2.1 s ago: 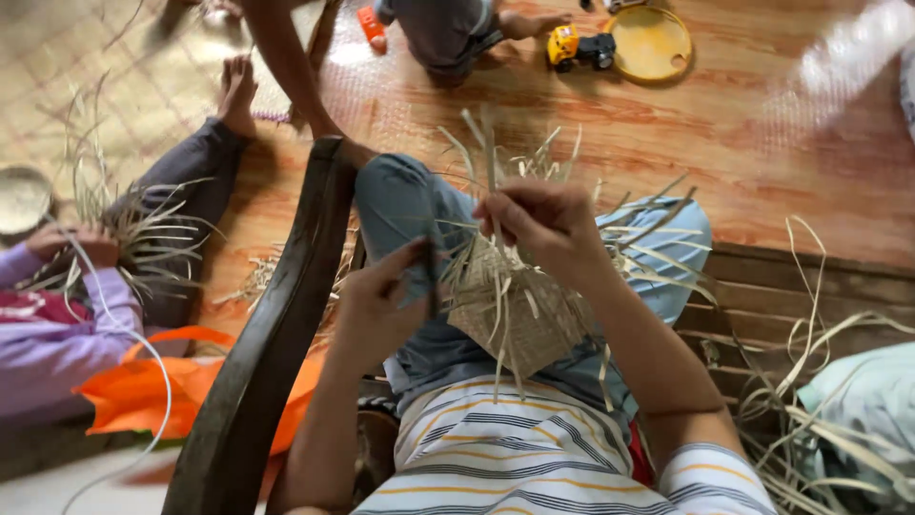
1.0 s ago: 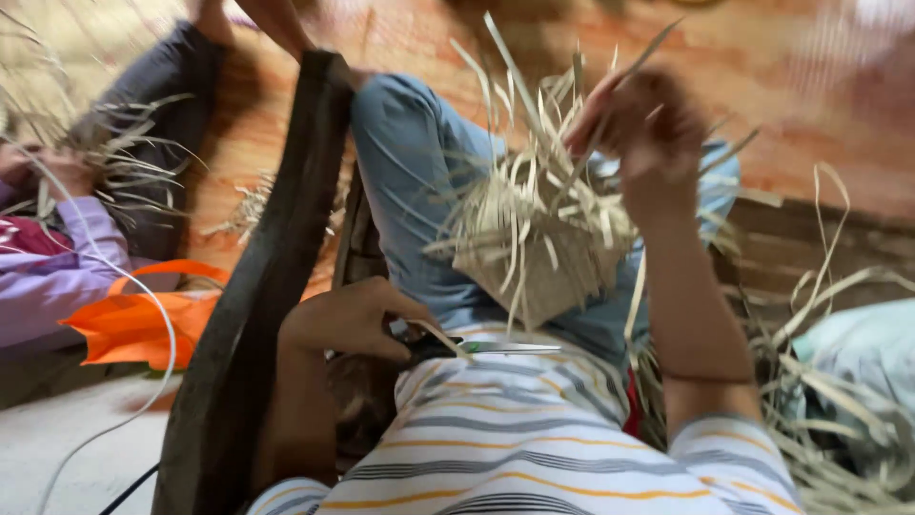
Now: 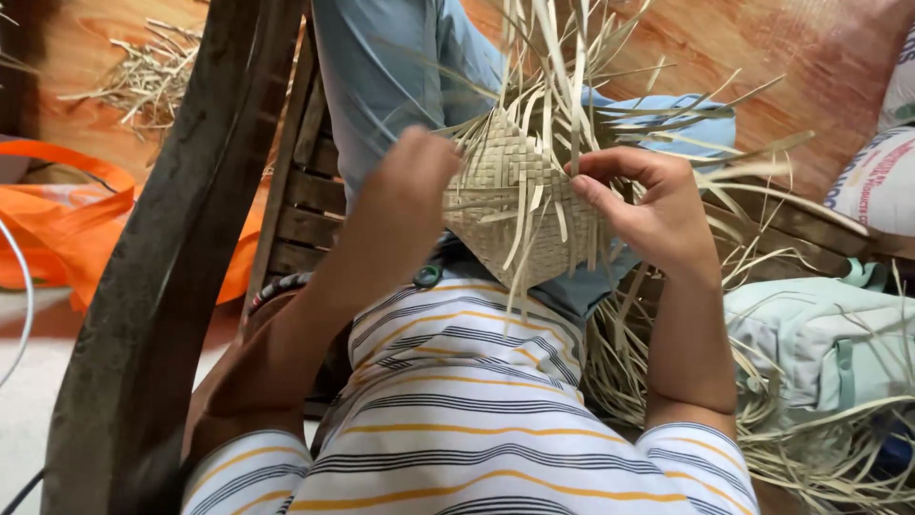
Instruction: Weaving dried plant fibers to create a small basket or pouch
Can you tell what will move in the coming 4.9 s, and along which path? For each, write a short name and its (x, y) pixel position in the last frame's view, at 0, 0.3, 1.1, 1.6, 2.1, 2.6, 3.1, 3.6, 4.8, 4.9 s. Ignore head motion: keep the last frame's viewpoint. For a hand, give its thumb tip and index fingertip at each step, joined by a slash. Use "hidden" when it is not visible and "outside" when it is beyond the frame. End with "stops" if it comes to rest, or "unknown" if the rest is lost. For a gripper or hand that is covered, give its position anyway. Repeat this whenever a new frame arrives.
woven straw basket: (526, 203) (538, 208) (542, 203) (548, 204) (559, 199) (550, 203) (555, 199) (560, 199) (552, 199) (551, 200)
pink-handled weaving tool: hidden (398, 229) (410, 211) (429, 194) (436, 194) (430, 200) (429, 198) (434, 193) (411, 194) (412, 193)
left hand: (443, 166)/(452, 179) (495, 197)/(521, 198) (514, 183)/(522, 190) (527, 173)/(542, 179) (529, 187)/(546, 184) (526, 191)/(546, 179) (517, 180)/(554, 174) (523, 185)/(560, 173) (507, 180)/(537, 178) (508, 180)/(540, 178)
right hand: (572, 182)/(573, 166) (565, 187)/(565, 168) (562, 182)/(574, 166) (567, 175)/(591, 165) (577, 121)/(582, 115) (593, 131)/(578, 110) (624, 177)/(626, 171) (635, 182)/(635, 185) (587, 180)/(584, 174) (586, 177)/(580, 174)

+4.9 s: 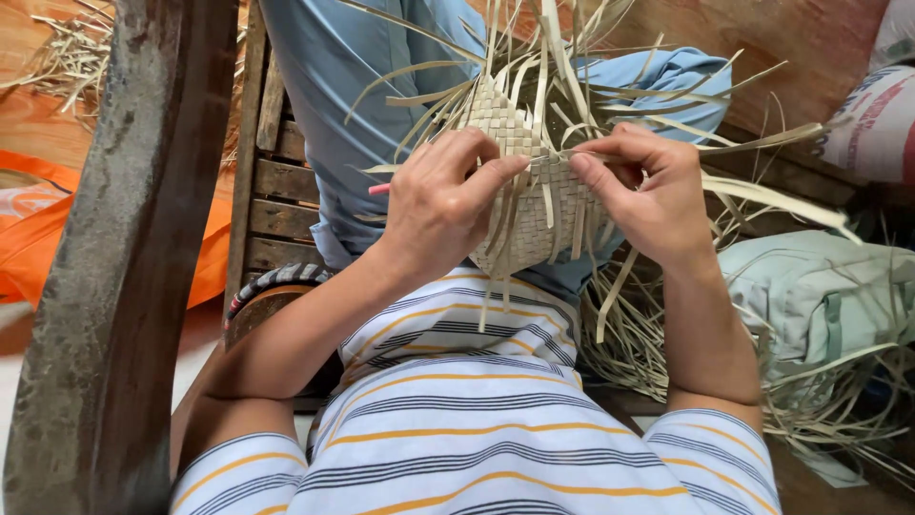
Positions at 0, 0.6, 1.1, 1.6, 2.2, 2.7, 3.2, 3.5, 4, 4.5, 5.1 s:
woven straw basket: (538, 186) (540, 187) (538, 190) (535, 191) (515, 203) (524, 192) (533, 197) (538, 198) (540, 199) (524, 197) (522, 198)
pink-handled weaving tool: (383, 189) (408, 177) (403, 169) (400, 167) (379, 123) hidden hidden hidden hidden hidden hidden
left hand: (490, 167)/(524, 164) (520, 163)/(537, 167) (511, 161)/(543, 169) (503, 167)/(542, 171) (514, 173)/(524, 164) (516, 178)/(508, 177) (514, 193)/(497, 196) (508, 197)/(510, 198) (471, 209)/(469, 218) (408, 217)/(405, 227) (393, 216)/(393, 222)
right hand: (574, 157)/(567, 154) (591, 158)/(591, 161) (581, 174)/(581, 177) (574, 173)/(573, 176) (535, 199)/(554, 202) (549, 169)/(559, 166) (515, 188)/(526, 184) (514, 216)/(544, 129) (513, 214)/(532, 165) (512, 215)/(527, 183) (523, 193)/(515, 155)

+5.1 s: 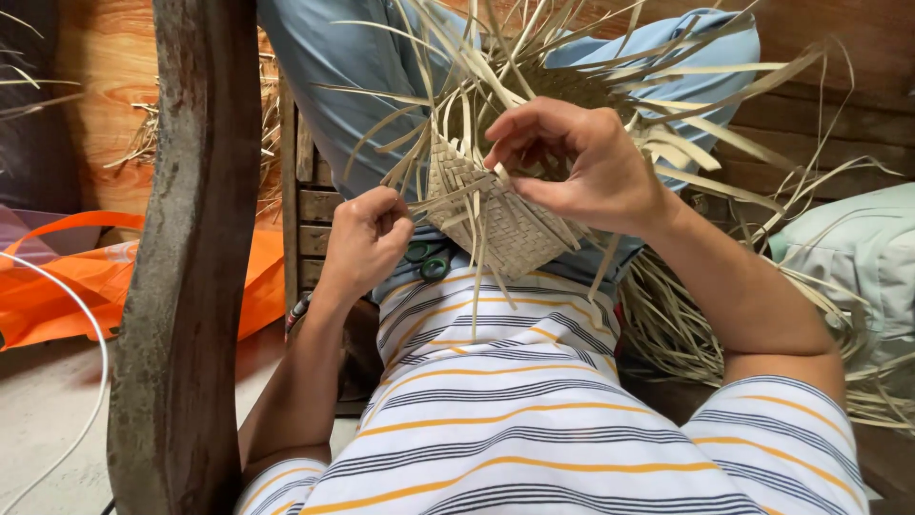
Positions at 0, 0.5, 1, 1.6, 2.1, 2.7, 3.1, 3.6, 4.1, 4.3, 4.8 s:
pink-handled weaving tool: hidden hidden hidden hidden hidden (353, 241) (349, 222) (356, 218) (373, 195) hidden hidden
left hand: (405, 224)/(406, 228) (388, 220)/(386, 228) (377, 211)/(375, 223) (367, 211)/(370, 221) (445, 382)/(443, 381) (459, 184)/(469, 186) (466, 178)/(471, 190) (478, 179)/(471, 204) (470, 168)/(492, 172) (464, 175)/(481, 183) (478, 164)/(484, 166)
right hand: (503, 183)/(485, 147) (513, 180)/(506, 173) (511, 181)/(503, 172) (518, 163)/(517, 167) (479, 189)/(487, 166) (513, 162)/(520, 138) (515, 164)/(521, 136) (515, 164)/(523, 136) (530, 155)/(534, 132) (526, 157)/(526, 135) (643, 18)/(612, 11)

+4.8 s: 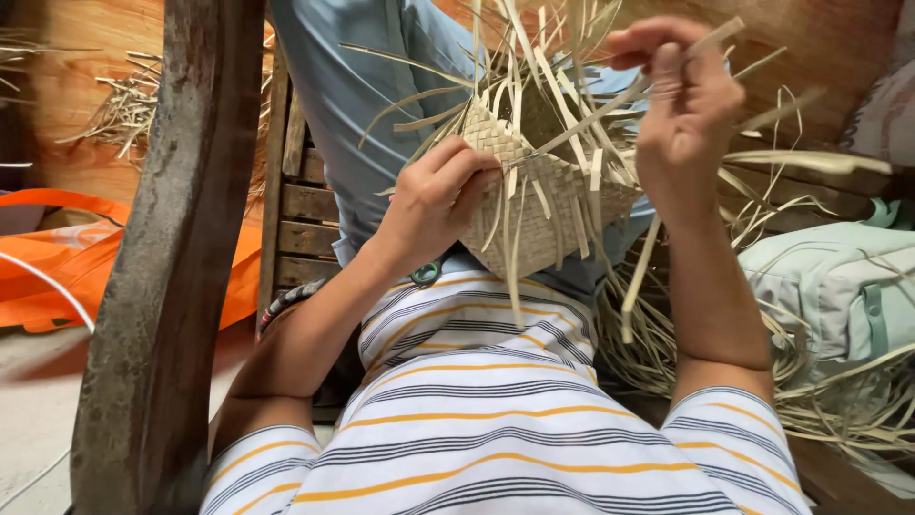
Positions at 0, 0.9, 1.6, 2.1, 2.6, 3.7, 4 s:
woven straw basket: (540, 189) (513, 183) (506, 186) (499, 190) (499, 198) (521, 185) (545, 188)
pink-handled weaving tool: hidden (385, 185) (346, 160) (498, 128) (503, 134) hidden hidden
left hand: (490, 167)/(495, 169) (464, 175)/(501, 149) (452, 176)/(477, 154) (505, 146)/(509, 154) (502, 146)/(508, 153) (512, 148)/(514, 130) (509, 160)/(507, 139)
right hand: (661, 45)/(633, 35) (555, 146)/(566, 154) (531, 154)/(553, 152) (519, 157)/(525, 151) (513, 165)/(521, 159) (525, 153)/(531, 135) (530, 164)/(524, 107)

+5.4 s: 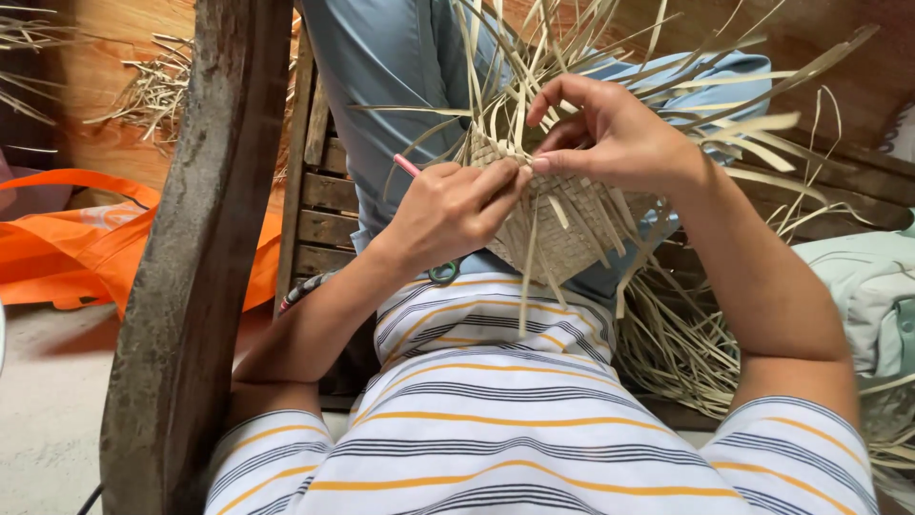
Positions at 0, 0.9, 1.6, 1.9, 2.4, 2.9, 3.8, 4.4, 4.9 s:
woven straw basket: (555, 193) (587, 169) (602, 144) (599, 138) (576, 147) (564, 141) (567, 136) (547, 141) (548, 144)
pink-handled weaving tool: (410, 169) hidden hidden hidden (417, 194) hidden hidden hidden hidden
left hand: (510, 181)/(523, 175) (543, 188)/(557, 181) (538, 182)/(540, 177) (532, 171)/(532, 175) (507, 170)/(502, 161) (474, 173)/(487, 142) (522, 137)/(518, 132) (489, 140)/(483, 138) (467, 146)/(463, 144)
right hand: (535, 167)/(534, 125) (607, 140)/(645, 62) (543, 175)/(575, 169) (544, 178)/(549, 179) (565, 182)/(601, 137) (567, 156)/(581, 126) (560, 126)/(560, 126) (571, 129)/(568, 120) (558, 133)/(553, 120)

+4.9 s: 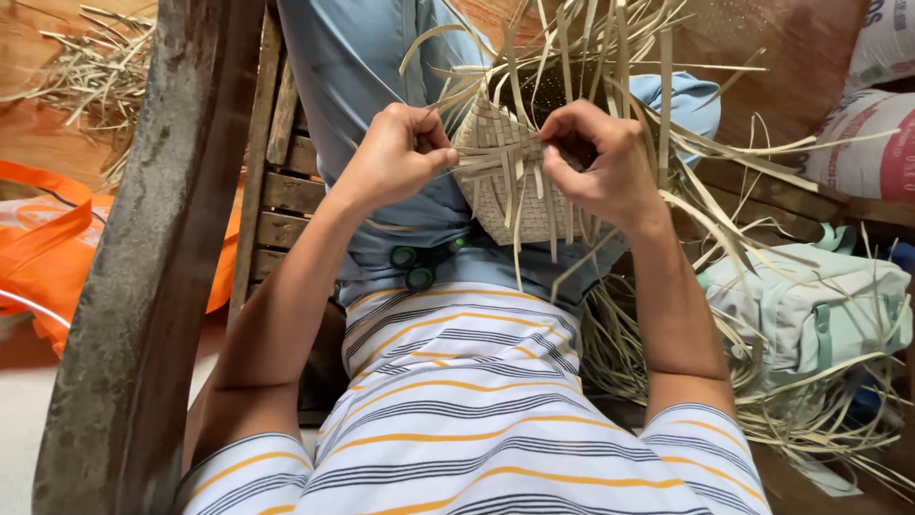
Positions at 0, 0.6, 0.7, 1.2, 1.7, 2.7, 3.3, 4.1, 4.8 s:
woven straw basket: (536, 160) (549, 214) (551, 214) (558, 217) (552, 204) (555, 208) (566, 206) stops
pink-handled weaving tool: hidden hidden hidden (400, 243) (384, 232) (424, 208) (409, 204) (390, 200) hidden
left hand: (454, 158)/(450, 156) (546, 267)/(528, 284) (583, 235)/(570, 253) (510, 213)/(526, 201) (505, 203)/(526, 197) (519, 189)/(537, 189) (519, 180)/(525, 175) (505, 184)/(524, 173) (513, 179)/(523, 177)
right hand: (546, 151)/(543, 138) (531, 198)/(535, 159) (524, 226)/(533, 189) (553, 197)/(581, 174) (558, 192)/(587, 169) (557, 184)/(580, 165) (559, 173)/(579, 138) (557, 173)/(576, 136) (605, 153)/(596, 129)

